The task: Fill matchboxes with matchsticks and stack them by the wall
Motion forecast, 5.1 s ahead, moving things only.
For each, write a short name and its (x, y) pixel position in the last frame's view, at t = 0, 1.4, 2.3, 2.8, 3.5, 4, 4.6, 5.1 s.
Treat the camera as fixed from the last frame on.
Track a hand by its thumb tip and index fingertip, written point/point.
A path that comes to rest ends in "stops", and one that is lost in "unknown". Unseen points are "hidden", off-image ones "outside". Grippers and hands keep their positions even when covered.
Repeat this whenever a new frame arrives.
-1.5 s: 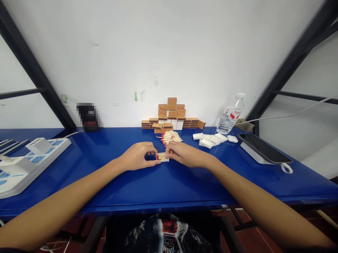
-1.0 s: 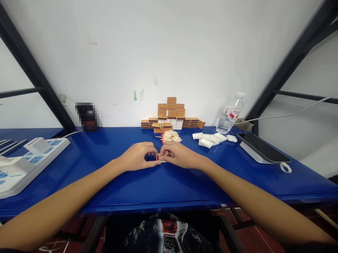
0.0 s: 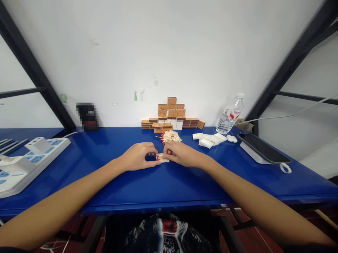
small bunch of red-tipped matchsticks: hidden (169, 144) (169, 143) (163, 151) (161, 154) hidden hidden hidden
left hand: (161, 163)/(158, 157) (160, 162)/(157, 156) (159, 161)/(157, 156) (160, 161)/(158, 156) (160, 162)/(158, 157) (161, 163)/(157, 159) (161, 163)/(157, 159) (156, 149)/(152, 147)
right hand: (164, 156)/(166, 157) (170, 147)/(172, 147) (170, 143)/(174, 147) (163, 151)/(168, 155) (164, 154)/(165, 155) (162, 155)/(162, 156) (162, 155)/(165, 156) (170, 148)/(173, 149)

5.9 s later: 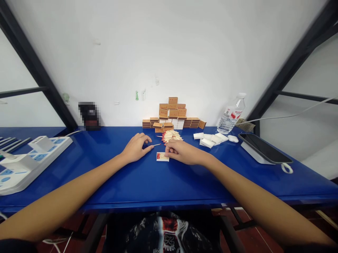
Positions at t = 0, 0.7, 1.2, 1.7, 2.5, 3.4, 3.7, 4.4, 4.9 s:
single red-tipped matchstick: (157, 145) (156, 144) (156, 145) (160, 138) (162, 153) hidden hidden hidden hidden
small bunch of red-tipped matchsticks: hidden hidden hidden hidden hidden (169, 143) (171, 143) (171, 139) (163, 151)
left hand: (153, 146)/(151, 145) (154, 144)/(151, 145) (155, 144)/(152, 145) (163, 139)/(163, 145) (161, 163)/(159, 156) (162, 162)/(159, 157) (162, 163)/(159, 157) (161, 160)/(158, 155) (161, 160)/(158, 154)
right hand: (165, 155)/(168, 156) (168, 144)/(171, 147) (169, 144)/(172, 147) (161, 142)/(164, 143) (167, 156)/(167, 158) (171, 145)/(172, 144) (172, 145)/(173, 145) (174, 141)/(176, 144) (167, 152)/(168, 154)

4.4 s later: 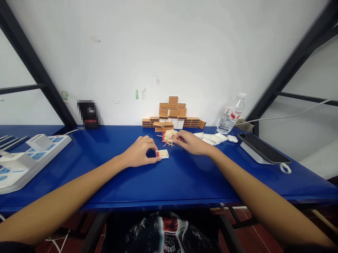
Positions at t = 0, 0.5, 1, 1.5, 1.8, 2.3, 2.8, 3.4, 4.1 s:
small bunch of red-tipped matchsticks: (171, 138) (163, 150) (163, 152) (162, 152) (162, 152) (162, 152) (162, 153) hidden hidden
right hand: (174, 140)/(176, 143) (166, 151)/(168, 154) (167, 153)/(167, 155) (165, 154)/(166, 155) (164, 154)/(165, 156) (166, 154)/(167, 156) (165, 155)/(166, 156) (165, 155)/(162, 156) (173, 145)/(174, 145)

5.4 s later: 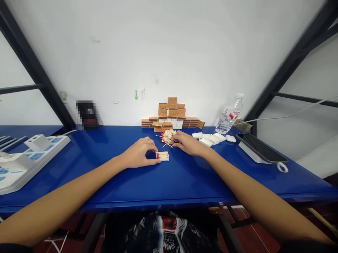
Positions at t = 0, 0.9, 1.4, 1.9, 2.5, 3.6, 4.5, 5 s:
small bunch of red-tipped matchsticks: (170, 141) (169, 141) (160, 151) hidden hidden hidden hidden hidden
right hand: (174, 144)/(172, 145) (171, 142)/(173, 145) (164, 151)/(164, 152) (171, 146)/(171, 146) (166, 147)/(166, 149) (163, 144)/(164, 147) (165, 150)/(165, 151) (164, 151)/(166, 153)

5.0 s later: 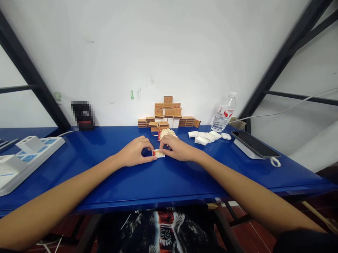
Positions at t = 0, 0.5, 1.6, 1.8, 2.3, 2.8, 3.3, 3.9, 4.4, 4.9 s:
right hand: (161, 150)/(162, 152) (165, 143)/(165, 145) (159, 151)/(161, 152) (160, 151)/(161, 152) (160, 150)/(161, 152) (167, 141)/(169, 144) (160, 151)/(161, 152) (161, 152)/(161, 153) (184, 123)/(184, 124) (189, 117)/(193, 119)

